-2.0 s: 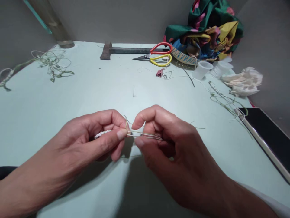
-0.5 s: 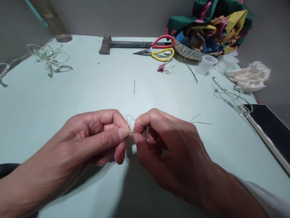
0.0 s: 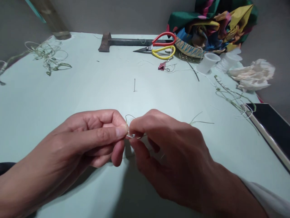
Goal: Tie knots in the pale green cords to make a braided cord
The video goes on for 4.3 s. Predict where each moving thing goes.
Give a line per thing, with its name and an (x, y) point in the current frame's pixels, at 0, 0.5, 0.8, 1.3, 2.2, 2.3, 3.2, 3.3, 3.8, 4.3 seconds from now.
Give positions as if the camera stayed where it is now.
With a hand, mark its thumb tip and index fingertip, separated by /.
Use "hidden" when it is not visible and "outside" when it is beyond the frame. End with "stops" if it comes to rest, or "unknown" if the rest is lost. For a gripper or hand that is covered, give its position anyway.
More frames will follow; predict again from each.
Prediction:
pale green and white braided cord with loose strands: (128, 133) (127, 128) (129, 130) (134, 132) (130, 133) (130, 134) (130, 133) (130, 133) (127, 135) (122, 133)
left hand: (128, 127)/(116, 151) (128, 123)/(126, 139) (129, 126)/(120, 153) (134, 134)/(124, 155) (131, 132)/(122, 147) (131, 132)/(123, 149) (132, 128)/(126, 141) (133, 129)/(128, 140) (130, 129)/(119, 147) (125, 125)/(113, 147)
right hand: (132, 142)/(129, 141) (118, 151)/(113, 152) (139, 139)/(133, 151) (137, 135)/(146, 148) (132, 132)/(143, 148) (132, 136)/(145, 151) (142, 113)/(136, 125) (144, 111)/(136, 122) (148, 111)/(142, 130) (151, 111)/(146, 127)

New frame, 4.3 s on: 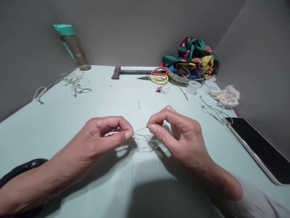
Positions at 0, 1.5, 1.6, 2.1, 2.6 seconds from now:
pale green and white braided cord with loose strands: (134, 136) (136, 141) (135, 141) (137, 143) (133, 135)
left hand: (136, 131)/(128, 145) (137, 135)/(132, 149) (138, 135)/(132, 149) (137, 137)/(130, 151) (134, 132)/(129, 141)
right hand: (152, 122)/(149, 131) (142, 139)/(138, 150) (142, 139)/(137, 150) (140, 133)/(132, 133) (148, 126)/(142, 130)

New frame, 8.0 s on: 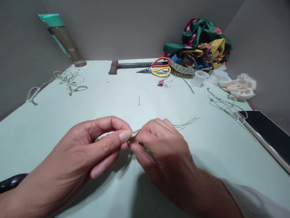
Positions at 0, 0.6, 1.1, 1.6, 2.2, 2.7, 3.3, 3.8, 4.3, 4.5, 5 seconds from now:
pale green and white braided cord with loose strands: (132, 134) (133, 138) (136, 140) (136, 141) (137, 143) (134, 144) (131, 149) (129, 132) (128, 131) (128, 132) (130, 134)
left hand: (136, 128)/(130, 145) (132, 115)/(133, 127) (134, 136)/(134, 145) (139, 135)/(133, 150) (127, 127)/(135, 141) (138, 137)/(129, 153) (135, 133)/(127, 154) (132, 125)/(130, 137) (131, 126)/(128, 133) (130, 126)/(127, 135) (132, 128)/(119, 155)
right hand: (135, 140)/(132, 150) (149, 131)/(138, 137) (149, 138)/(136, 148) (148, 136)/(142, 148) (143, 139)/(135, 144) (151, 136)/(150, 143) (140, 132)/(139, 137) (131, 144)/(131, 147) (137, 144)/(138, 152) (144, 138)/(143, 147) (151, 130)/(146, 137)

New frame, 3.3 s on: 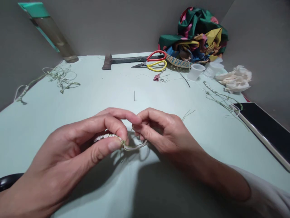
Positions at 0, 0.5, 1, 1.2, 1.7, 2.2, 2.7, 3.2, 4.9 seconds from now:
pale green and white braided cord with loose strands: (124, 145) (121, 127) (121, 127) (121, 127) (123, 129) (121, 127) (121, 126) (123, 129) (124, 128)
left hand: (126, 128)/(120, 149) (124, 120)/(123, 132) (123, 121)/(121, 129) (122, 121)/(121, 131) (125, 123)/(111, 152) (124, 120)/(121, 142) (123, 121)/(122, 140) (124, 121)/(121, 139) (126, 121)/(124, 139)
right hand: (134, 127)/(133, 132) (125, 140)/(125, 143) (131, 140)/(133, 147) (139, 133)/(137, 142) (145, 125)/(140, 132) (133, 139)/(127, 151) (129, 137)/(130, 139) (138, 134)/(132, 144) unknown

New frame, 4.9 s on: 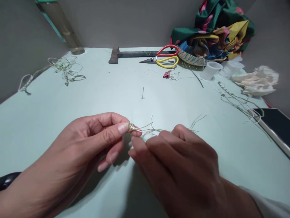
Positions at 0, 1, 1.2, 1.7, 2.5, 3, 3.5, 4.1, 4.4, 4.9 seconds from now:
pale green and white braided cord with loose strands: (131, 127) (131, 129) (131, 129) (130, 127) (130, 129) (131, 132) (132, 131) (136, 137) stops

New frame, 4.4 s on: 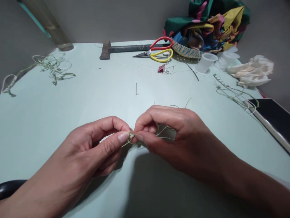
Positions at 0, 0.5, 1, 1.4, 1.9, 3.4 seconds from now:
pale green and white braided cord with loose strands: (131, 136) (131, 135) (122, 123) (118, 121) (119, 120) (127, 126)
left hand: (136, 131)/(131, 147) (136, 130)/(133, 148) (130, 118)/(125, 131) (124, 100)/(124, 115) (121, 111)/(120, 127) (124, 121)/(130, 130)
right hand: (137, 131)/(139, 142) (140, 125)/(138, 136) (122, 167)/(118, 161) (124, 155)/(117, 167) (126, 161)/(123, 177) (128, 143)/(119, 152)

